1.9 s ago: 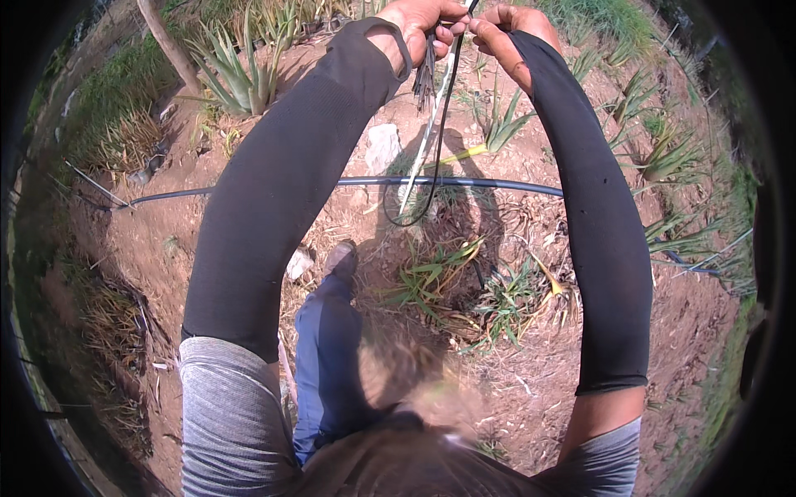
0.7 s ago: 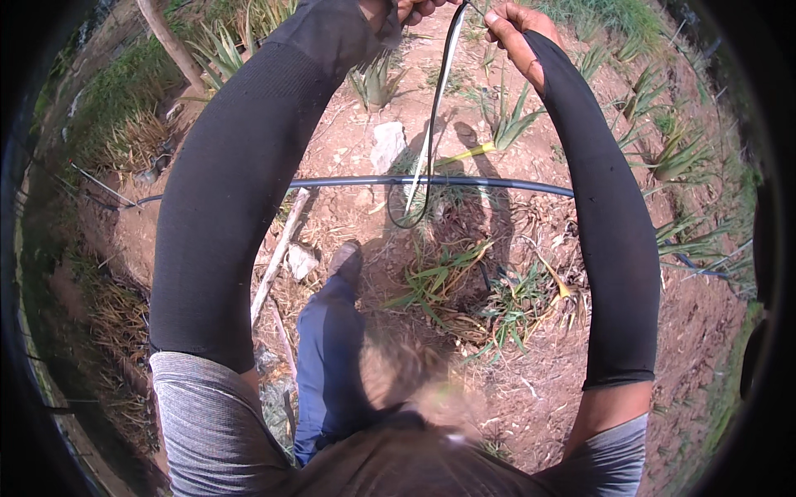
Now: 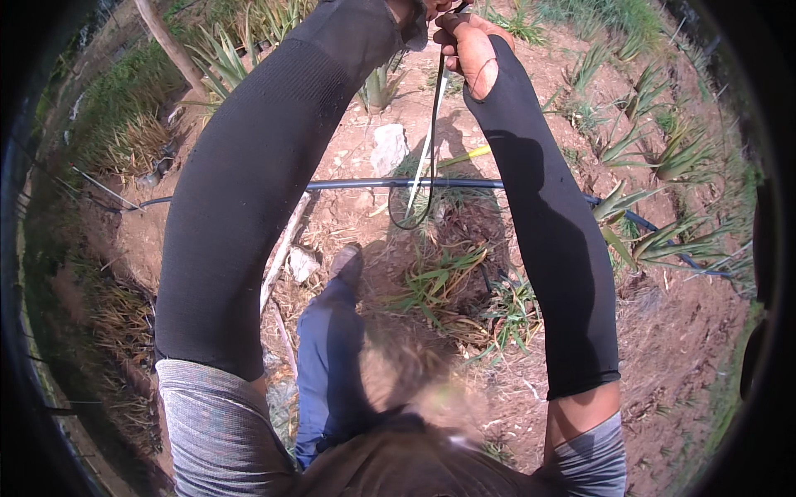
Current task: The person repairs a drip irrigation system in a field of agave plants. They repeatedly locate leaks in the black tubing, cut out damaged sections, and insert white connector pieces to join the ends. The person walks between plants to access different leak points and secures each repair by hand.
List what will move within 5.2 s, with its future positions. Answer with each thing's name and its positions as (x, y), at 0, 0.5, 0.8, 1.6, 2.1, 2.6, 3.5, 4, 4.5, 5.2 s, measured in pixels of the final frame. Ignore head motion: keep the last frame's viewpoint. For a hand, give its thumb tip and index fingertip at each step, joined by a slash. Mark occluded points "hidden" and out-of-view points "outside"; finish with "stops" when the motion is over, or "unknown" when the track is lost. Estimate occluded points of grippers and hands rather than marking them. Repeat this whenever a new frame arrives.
bundle of black wire ties: (417, 19) (415, 13) (430, 10) (426, 32) (425, 37) outside outside (421, 1) (418, 1) (410, 2)
single black wire tie: (450, 12) (456, 0) (456, 6) (463, 7) (461, 7) (462, 2) outside (465, 5) (465, 5) (456, 3)
left hand: outside (463, 15)/outside (450, 23)/(431, 25) outside/(456, 2) outside/(456, 7) outside outside outside outside outside
right hand: (447, 21)/(440, 28) (462, 1)/outside (465, 1)/outside (481, 8)/outside (475, 9)/(461, 2) (482, 4)/(468, 8) (486, 11)/outside outside/(469, 0) (477, 8)/(474, 9) outside

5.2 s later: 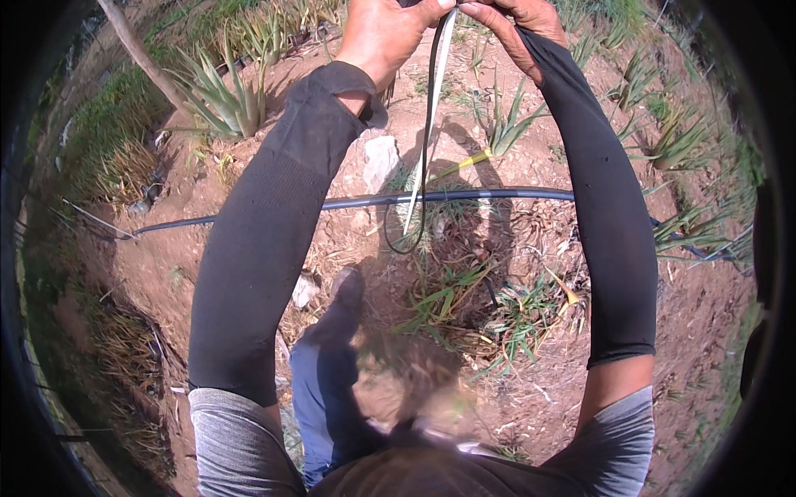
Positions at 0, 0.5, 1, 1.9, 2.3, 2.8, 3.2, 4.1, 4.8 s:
bundle of black wire ties: (404, 5) (427, 1) (416, 3) (409, 303) (496, 447) outside (588, 474) (657, 443) (681, 393)
single black wire tie: (456, 5) (482, 1) (470, 2) hidden hidden hidden hidden hidden hidden
single black wire tie: hidden hidden hidden hidden hidden hidden hidden (669, 438) (685, 410)
left hand: outside (461, 1)/outside outside (446, 261)/(435, 272) (497, 459)/(491, 457) (538, 495)/(536, 493) (585, 483)/(582, 482) (661, 442)/(657, 445) (684, 396)/(682, 399)
right hand: outside (493, 9)/(484, 5) (478, 13)/(481, 8) (489, 325)/(478, 316) (512, 456)/(510, 455) (541, 489)/(537, 488) (595, 480)/(593, 479) (671, 438)/(669, 439) (685, 415)/(684, 411)

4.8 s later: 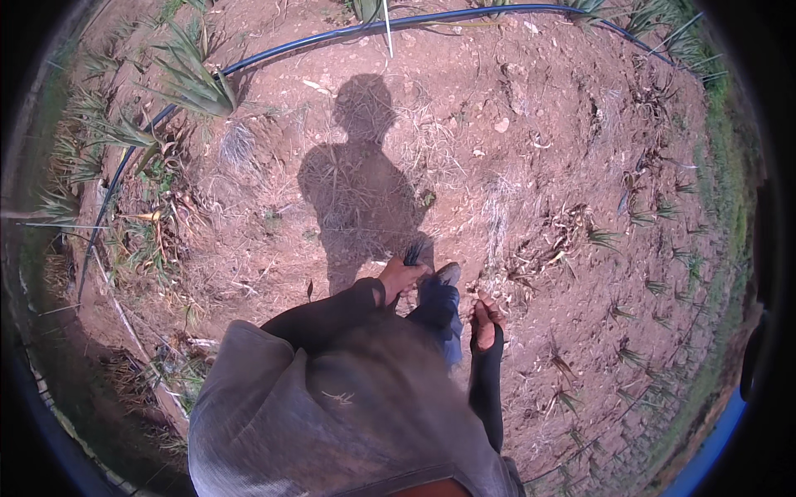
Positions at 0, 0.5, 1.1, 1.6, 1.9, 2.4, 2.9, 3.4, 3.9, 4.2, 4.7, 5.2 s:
bundle of black wire ties: (409, 263) (341, 145) hidden hidden hidden hidden hidden hidden hidden hidden hidden hidden
single black wire tie: (479, 293) (543, 152) outside hidden hidden hidden hidden hidden hidden hidden hidden hidden
left hand: (427, 269)/(428, 274) (357, 121)/(367, 121) unknown
right hand: (478, 303)/(480, 294) (540, 159)/(538, 151) outside unknown

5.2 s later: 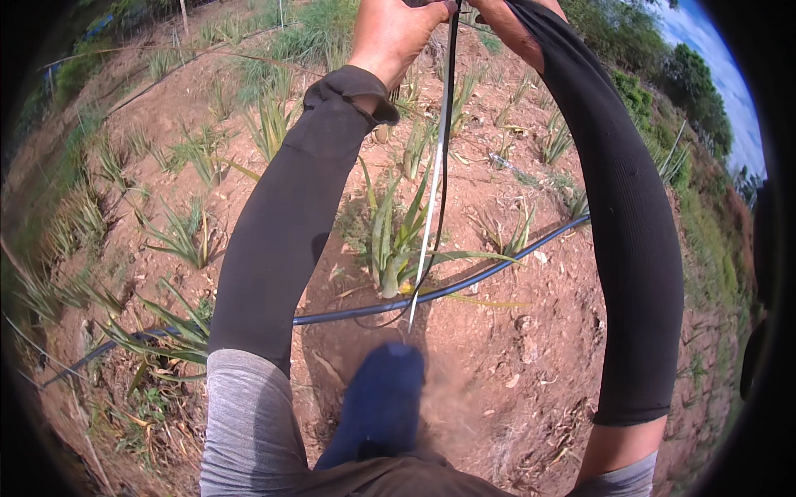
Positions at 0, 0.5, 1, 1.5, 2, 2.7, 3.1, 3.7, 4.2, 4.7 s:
bundle of black wire ties: (417, 4) (448, 17) (434, 16) (435, 75) (422, 71) (413, 81) (408, 88) (413, 81) stops
left hand: outside (463, 17)/(435, 18) (450, 16)/(436, 6) (434, 6)/(450, 17) (437, 1)/(444, 7) outside outside (455, 0)/outside outside outside
right hand: outside outside outside (475, 5)/(467, 2) outside outside outside outside (474, 4)/outside (478, 4)/(482, 19)

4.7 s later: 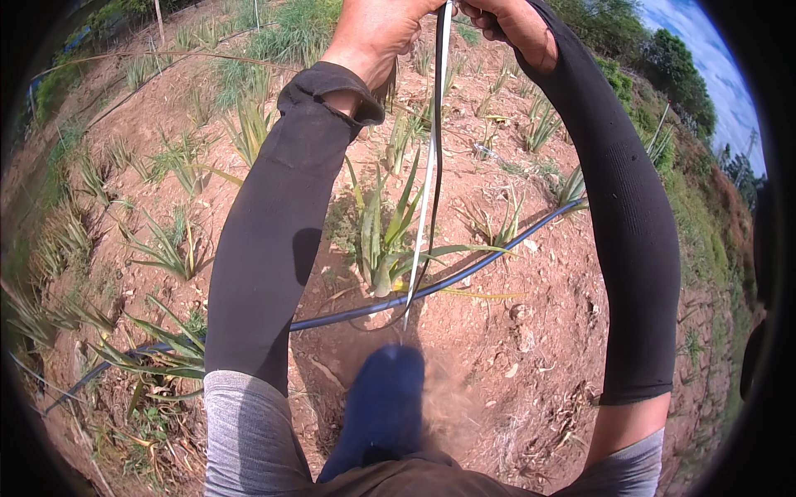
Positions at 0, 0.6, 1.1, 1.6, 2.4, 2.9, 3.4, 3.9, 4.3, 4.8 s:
bundle of black wire ties: (391, 75) (387, 79) (392, 77) (383, 56) (393, 27) (405, 17) (405, 17) (411, 16) (417, 15) outside
left hand: outside outside outside outside (441, 6)/outside (451, 3)/outside (452, 6)/outside (432, 7)/outside (436, 18)/(418, 13) outside/(418, 3)
right hand: outside/(463, 9) (461, 0)/outside outside outside/(450, 3) outside outside outside/(471, 6) (473, 13)/(461, 23) (504, 251)/(497, 257) (486, 371)/(482, 374)

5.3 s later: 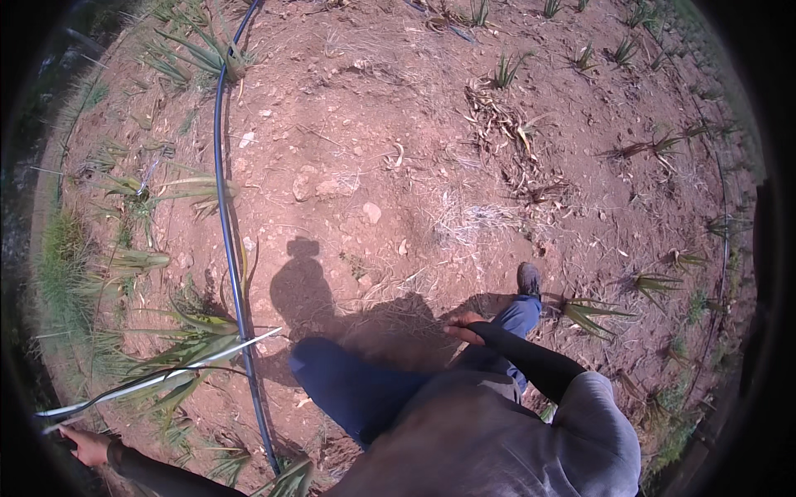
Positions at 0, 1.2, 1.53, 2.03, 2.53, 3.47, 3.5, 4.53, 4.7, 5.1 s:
bundle of black wire ties: hidden (667, 146) (655, 73) outside outside outside outside outside outside outside
single black wire tie: hidden hidden (664, 63) outside outside outside outside outside outside outside
right hand: (444, 326)/(446, 330) (686, 136)/(686, 140) (669, 54)/(669, 56) outside outside outside outside outside outside outside

